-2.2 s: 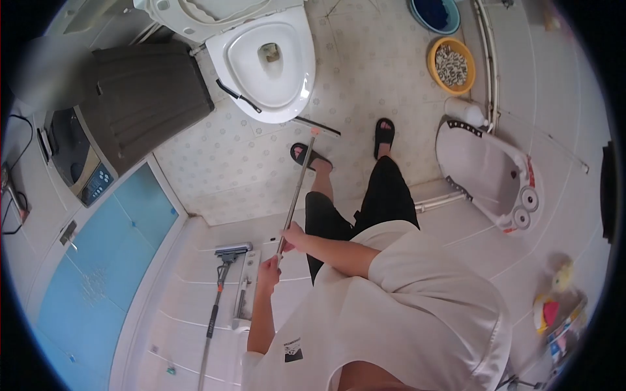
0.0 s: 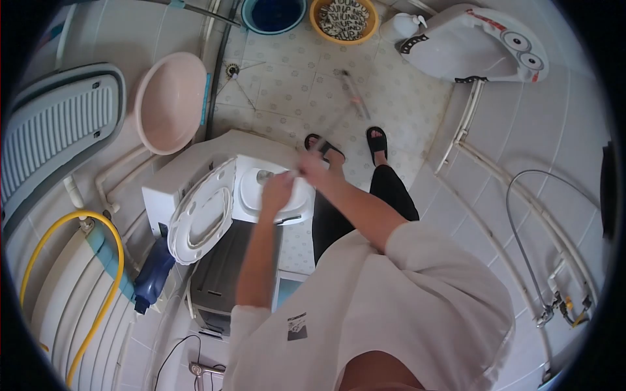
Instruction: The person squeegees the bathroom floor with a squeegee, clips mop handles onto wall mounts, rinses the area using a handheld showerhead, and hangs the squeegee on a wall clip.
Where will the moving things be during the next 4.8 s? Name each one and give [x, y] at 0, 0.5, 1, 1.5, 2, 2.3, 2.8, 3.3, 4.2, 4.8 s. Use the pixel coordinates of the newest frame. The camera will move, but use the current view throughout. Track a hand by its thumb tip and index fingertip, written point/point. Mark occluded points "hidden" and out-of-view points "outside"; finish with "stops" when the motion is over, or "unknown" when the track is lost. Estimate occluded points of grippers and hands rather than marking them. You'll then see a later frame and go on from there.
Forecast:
long-handled floor squeegee: [328, 131] [288, 145] [325, 172] [315, 153] [350, 186] [366, 178] [360, 166] [291, 159] [266, 182] [284, 142]
left hand: [296, 178]/[292, 174] [269, 191]/[265, 192] [349, 234]/[355, 230] [352, 190]/[358, 186] [395, 234]/[396, 229] [407, 220]/[408, 220] [407, 205]/[411, 203] [325, 192]/[327, 189] [311, 194]/[300, 192] [326, 137]/[317, 149]
right hand: [297, 172]/[300, 168] [271, 168]/[270, 172] [332, 210]/[335, 206] [337, 175]/[336, 173] [382, 218]/[384, 218] [395, 206]/[399, 208] [392, 194]/[394, 195] [315, 170]/[320, 173] [292, 181]/[297, 186] [311, 129]/[318, 136]

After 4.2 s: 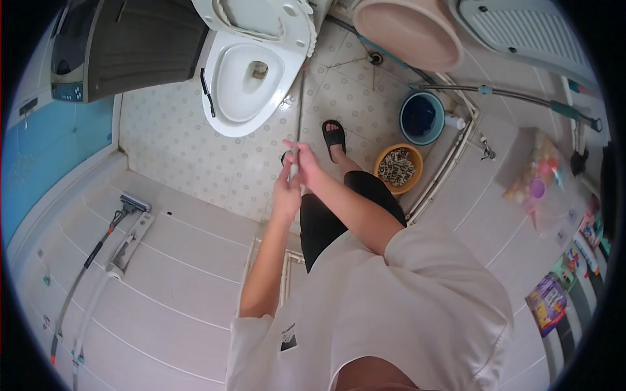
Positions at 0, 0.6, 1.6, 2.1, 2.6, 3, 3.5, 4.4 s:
long-handled floor squeegee: [299, 113] [333, 135] [343, 106] [369, 129] [302, 191] [349, 137] [301, 189] [173, 213]
left hand: [294, 174]/[290, 157] [352, 195]/[334, 178] [376, 159]/[354, 145] [383, 182]/[368, 164] [284, 241]/[280, 235] [335, 187]/[332, 180] [300, 238]/[298, 229] [191, 244]/[194, 239]
right hand: [296, 141]/[286, 144] [336, 157]/[326, 161] [349, 127]/[344, 136] [369, 147]/[361, 154] [286, 213]/[285, 218] [335, 154]/[332, 159] [302, 207]/[302, 213] [194, 220]/[196, 219]

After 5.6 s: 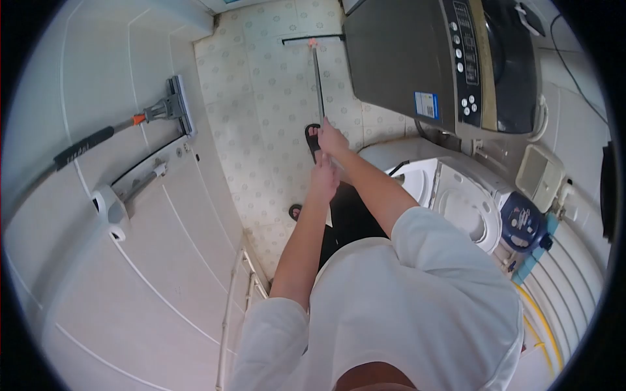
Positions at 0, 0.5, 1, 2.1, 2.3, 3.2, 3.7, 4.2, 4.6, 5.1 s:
long-handled floor squeegee: [321, 98] [314, 216] [339, 222] [302, 245] [293, 215] [276, 245] [202, 112] [205, 127] [242, 218] [272, 279]
left hand: [326, 154]/[331, 159] [309, 266]/[314, 265] [328, 274]/[331, 273] [302, 295]/[302, 290] [298, 261]/[302, 261] [285, 292]/[290, 292] [211, 156]/[218, 158] [214, 177]/[221, 177] [259, 263]/[264, 261] [283, 313]/[288, 313]
right hand: [320, 131]/[327, 118] [309, 241]/[315, 235] [329, 245]/[334, 235] [300, 267]/[301, 263] [295, 237]/[297, 227] [280, 275]/[280, 266] [217, 156]/[209, 144] [227, 178]/[213, 170] [268, 260]/[256, 256] [285, 305]/[280, 300]

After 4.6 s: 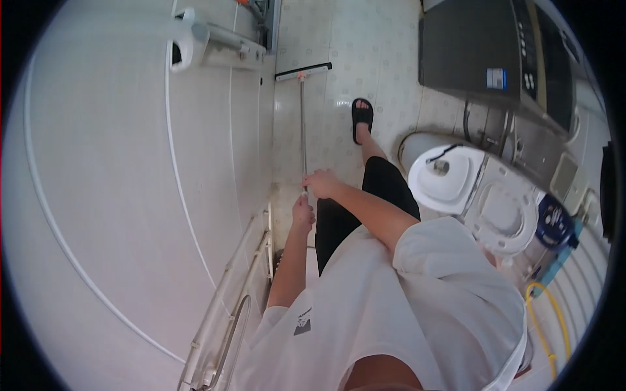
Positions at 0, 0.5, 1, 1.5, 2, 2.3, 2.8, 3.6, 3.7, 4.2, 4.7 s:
long-handled floor squeegee: [303, 137] [307, 223] [307, 205] [361, 229] [400, 259] [394, 264] [389, 207] [396, 268] [402, 272] [395, 283] [318, 280]
left hand: [303, 194]/[308, 195] [306, 270]/[310, 272] [316, 230]/[326, 238] [372, 256]/[381, 268] [398, 286]/[401, 296] [388, 290]/[391, 299] [383, 233]/[384, 244] [388, 294]/[389, 302] [393, 297]/[394, 305] [390, 307]/[391, 315] [326, 297]/[332, 305]
right hand: [318, 191]/[304, 185] [311, 261]/[305, 254] [308, 217]/[309, 208] [362, 243]/[361, 235] [392, 276]/[393, 266] [381, 275]/[384, 265] [377, 213]/[379, 203] [384, 279]/[386, 271] [390, 283]/[392, 276] [383, 288]/[385, 280] [319, 284]/[317, 276]

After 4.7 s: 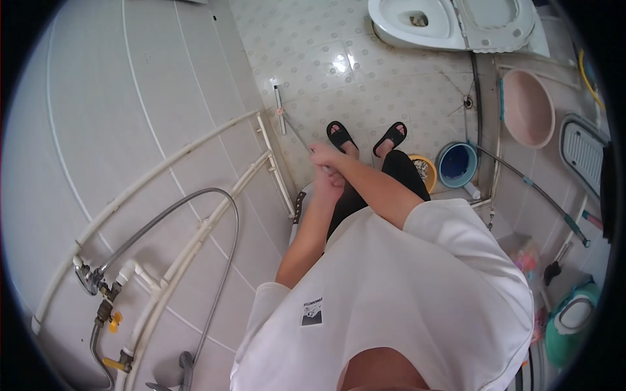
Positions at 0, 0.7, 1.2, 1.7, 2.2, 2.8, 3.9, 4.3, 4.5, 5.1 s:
long-handled floor squeegee: [302, 141] [330, 130] [444, 131] [474, 142] [366, 147] [303, 170] [465, 146] [454, 125] [430, 99] [372, 76]
left hand: [317, 156]/[328, 166] [354, 148]/[367, 155] [462, 157]/[473, 169] [483, 168]/[491, 180] [378, 178]/[392, 188] [321, 188]/[330, 193] [478, 170]/[481, 182] [441, 145]/[440, 153] [396, 110]/[393, 113] [329, 71]/[323, 75]
right hand: [313, 158]/[312, 152] [343, 146]/[341, 144] [443, 151]/[439, 145] [469, 160]/[467, 151] [370, 171]/[366, 162] [315, 187]/[314, 183] [461, 166]/[458, 162] [437, 136]/[435, 134] [398, 102]/[397, 103] [334, 67]/[337, 66]

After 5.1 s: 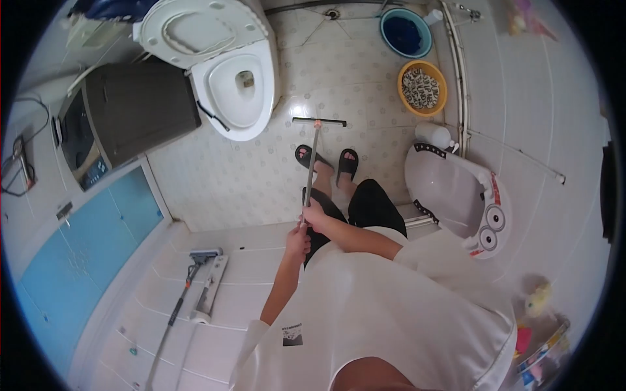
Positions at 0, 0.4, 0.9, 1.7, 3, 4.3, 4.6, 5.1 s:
long-handled floor squeegee: [311, 172] [315, 117] [298, 97] [287, 74] [362, 76] [365, 171] [350, 125] [317, 72]
left hand: [305, 223]/[308, 226] [310, 165]/[313, 163] [285, 148]/[290, 147] [282, 117]/[281, 116] [368, 119]/[373, 126] [345, 175]/[347, 179] [319, 125]/[320, 128] [292, 98]/[300, 102]
right hand: [302, 206]/[301, 198] [311, 145]/[311, 141] [291, 135]/[296, 126] [282, 106]/[279, 103] [361, 104]/[362, 95] [350, 173]/[350, 175] [330, 123]/[332, 125] [299, 85]/[311, 83]

